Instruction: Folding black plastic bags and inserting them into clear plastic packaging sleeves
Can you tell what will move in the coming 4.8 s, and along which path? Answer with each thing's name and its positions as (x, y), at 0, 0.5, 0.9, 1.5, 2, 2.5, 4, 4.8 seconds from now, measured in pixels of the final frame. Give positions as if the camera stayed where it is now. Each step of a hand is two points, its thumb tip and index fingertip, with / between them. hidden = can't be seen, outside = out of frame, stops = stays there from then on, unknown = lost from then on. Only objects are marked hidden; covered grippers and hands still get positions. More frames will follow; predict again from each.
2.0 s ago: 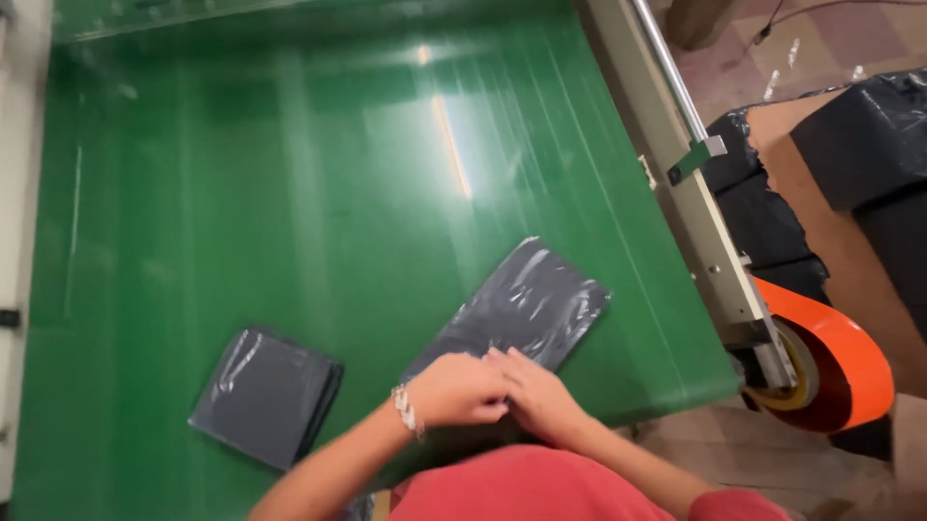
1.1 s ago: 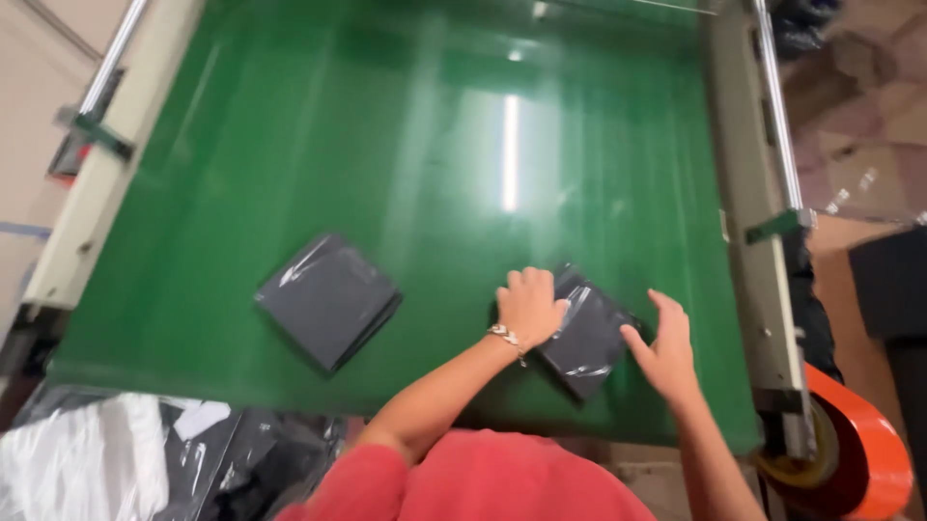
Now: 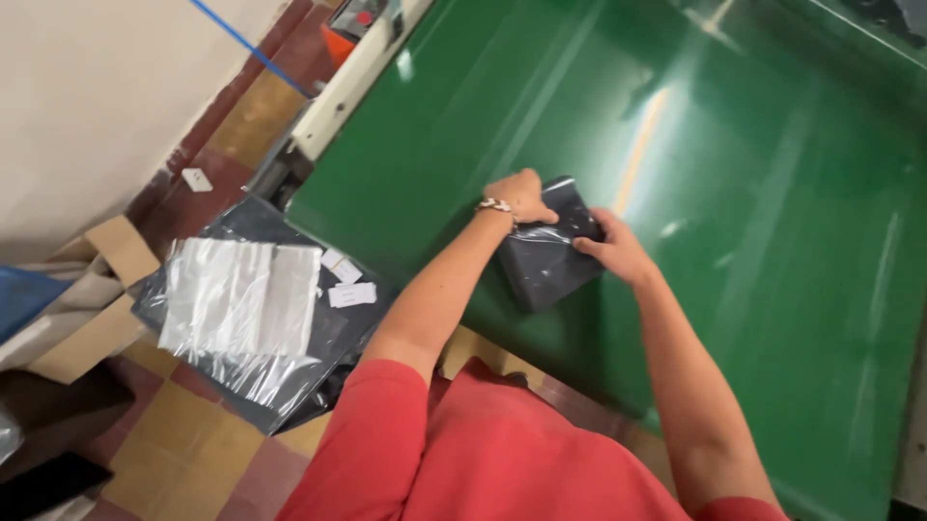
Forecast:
folded black plastic bags: (552, 243) (538, 274) (544, 269) (526, 272) (535, 271) (538, 268) (660, 362) (609, 311)
small white paper label: (352, 295) (352, 295) (359, 292) (347, 291) (538, 249) (555, 268) (674, 369) (613, 305)
clear plastic sleeve: hidden hidden hidden hidden hidden hidden (617, 227) (633, 203)
left hand: (563, 220)/(531, 192) (393, 282)/(389, 280) (343, 297)/(331, 285) (332, 296)/(342, 285) (518, 250)/(513, 250) (360, 278)/(358, 286) (613, 257)/(607, 252) (662, 263)/(670, 257)
right hand: (574, 241)/(577, 210) (561, 260)/(563, 252) (563, 257)/(565, 249) (549, 255)/(553, 245) (554, 248)/(550, 239) (555, 258)/(562, 249) (690, 364)/(696, 349) (634, 304)/(650, 279)

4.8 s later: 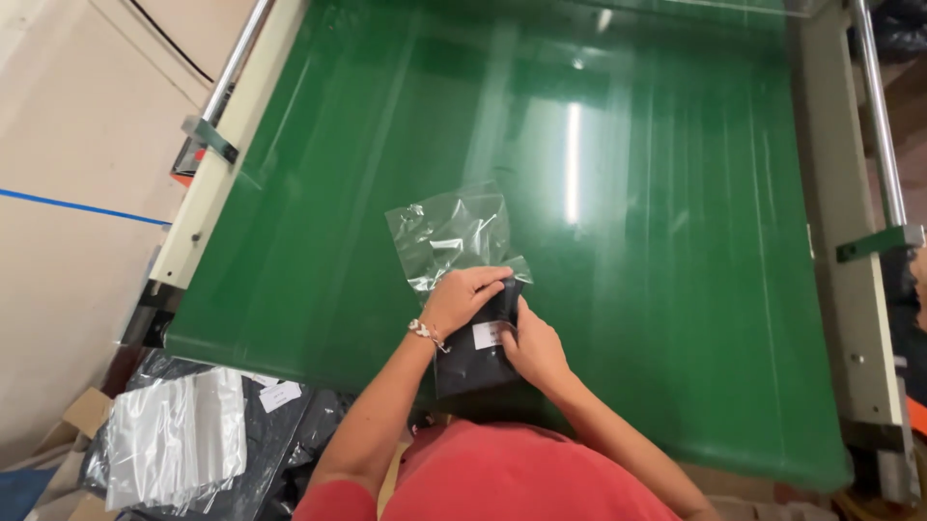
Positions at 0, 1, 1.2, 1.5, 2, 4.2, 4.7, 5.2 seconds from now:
folded black plastic bags: (477, 344) (471, 287) (477, 284) (456, 272) (399, 257) hidden hidden hidden
small white paper label: (490, 334) (486, 279) (492, 277) (473, 272) (417, 246) hidden hidden hidden
clear plastic sleeve: (455, 240) (441, 239) (442, 244) (436, 249) (392, 259) hidden hidden hidden
stack of clear plastic sleeves: (177, 437) (177, 437) (177, 437) (177, 437) (177, 437) (177, 437) (153, 437) (188, 417)
left hand: (502, 284)/(511, 275) (429, 310)/(432, 310) (432, 307)/(431, 309) (425, 307)/(427, 304) (392, 356)/(398, 349) outside (141, 507)/(134, 506) (127, 502)/(108, 492)
right hand: (500, 328)/(513, 298) (502, 268)/(507, 275) (527, 255)/(509, 274) (494, 293)/(481, 291) (426, 261)/(431, 257) unknown

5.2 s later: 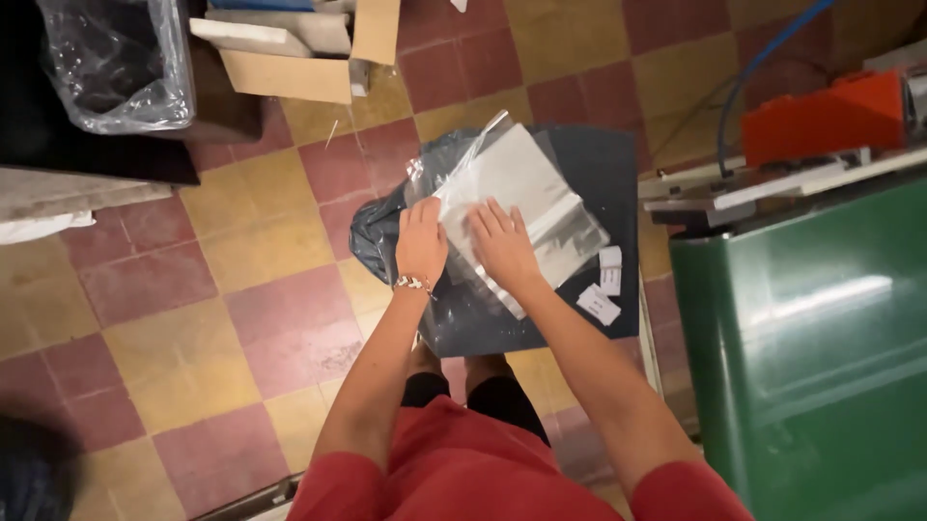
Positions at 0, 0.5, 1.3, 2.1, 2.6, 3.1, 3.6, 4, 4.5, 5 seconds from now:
left hand: (439, 229)/(438, 204) (444, 222)/(437, 202) (430, 216)/(428, 209) (434, 217)/(437, 208) (441, 223)/(436, 210) (437, 217)/(428, 205) (442, 212)/(437, 212) (430, 220)/(429, 220) (442, 217)/(440, 205) (442, 218)/(435, 208)
right hand: (474, 248)/(468, 212) (465, 222)/(463, 203) (439, 218)/(436, 203) (445, 206)/(450, 204) (444, 211)/(452, 209) (447, 209)/(450, 200) (447, 218)/(438, 203) (446, 215)/(446, 211) (456, 217)/(455, 214) (456, 211)/(446, 199)

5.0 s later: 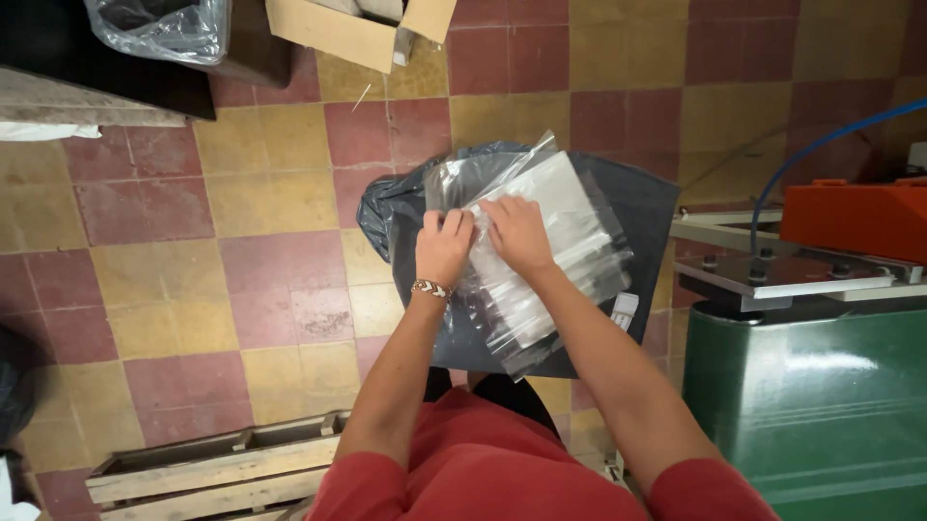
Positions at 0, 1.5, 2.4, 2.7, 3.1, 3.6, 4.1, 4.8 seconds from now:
stack of clear plastic sleeves: (543, 243) (543, 245) (542, 245) (540, 242) (537, 241) (540, 242) (541, 243) (547, 267)
left hand: (473, 227)/(469, 215) (473, 234)/(474, 223) (465, 233)/(467, 213) (462, 234)/(463, 216) (453, 235)/(448, 228) (465, 238)/(456, 231) (468, 240)/(460, 237) (483, 266)/(453, 231)
right hand: (489, 221)/(481, 207) (485, 233)/(485, 227) (481, 232)/(486, 231) (476, 230)/(478, 226) (466, 233)/(463, 227) (469, 234)/(466, 228) (475, 234)/(479, 233) (497, 231)/(486, 191)

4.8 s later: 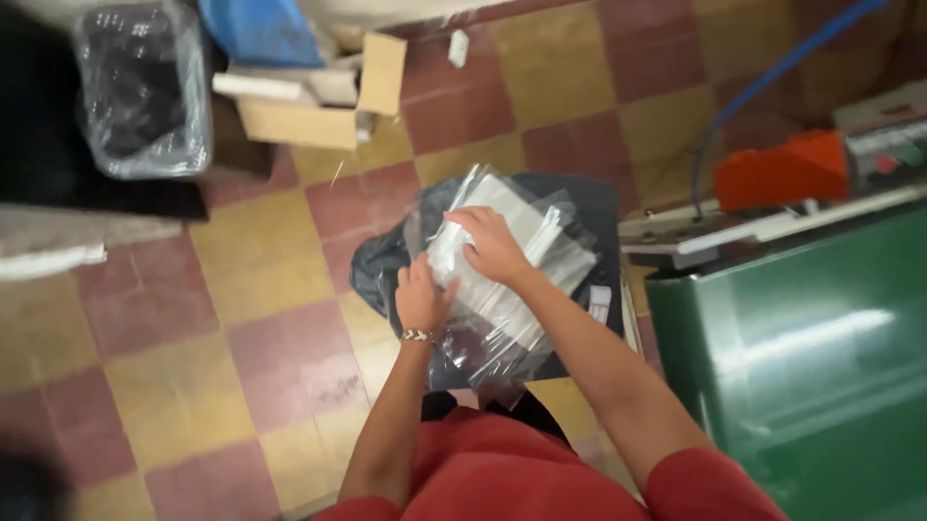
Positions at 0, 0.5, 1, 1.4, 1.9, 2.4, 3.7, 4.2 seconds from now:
stack of clear plastic sleeves: (504, 260) (523, 273) (573, 322) (649, 392) (649, 392) (649, 392) hidden hidden
left hand: (459, 280)/(427, 255) (470, 291)/(469, 254) (518, 317)/(525, 313) outside outside outside (748, 461)/(742, 449) (762, 467)/(751, 459)
right hand: (464, 247)/(446, 214) (570, 389)/(570, 370) (620, 520)/(619, 507) outside outside outside outside outside

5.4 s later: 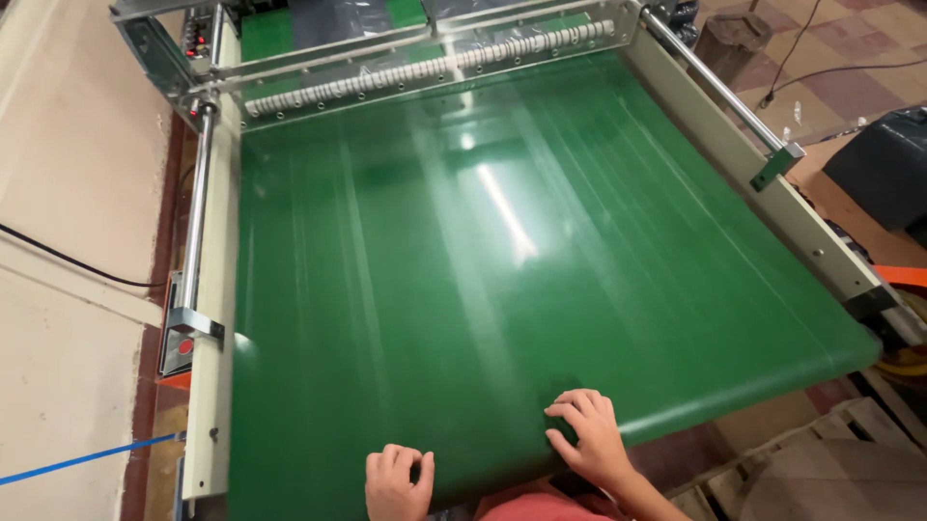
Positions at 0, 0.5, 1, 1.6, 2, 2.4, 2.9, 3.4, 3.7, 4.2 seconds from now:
flat black plastic bags: (485, 12) (485, 12) (485, 12) (485, 12) (600, 201) (593, 204) (595, 199) (610, 212) (629, 276) (587, 287)
left hand: (427, 452)/(418, 465) (527, 421)/(520, 418) (604, 407)/(594, 405) (647, 395)/(636, 367) (653, 387)/(634, 336) (649, 369)/(627, 326) (589, 331)/(582, 306) (574, 350)/(574, 342) (584, 371)/(577, 356) (523, 242)/(506, 244)
right hand: (550, 430)/(550, 413) (638, 355)/(635, 341) (708, 323)/(708, 307) (731, 272)/(742, 261) (700, 289)/(737, 285) (684, 281)/(704, 281) (706, 245)/(724, 221) (736, 285)/(718, 266) (746, 343)/(737, 330) (632, 218)/(634, 214)

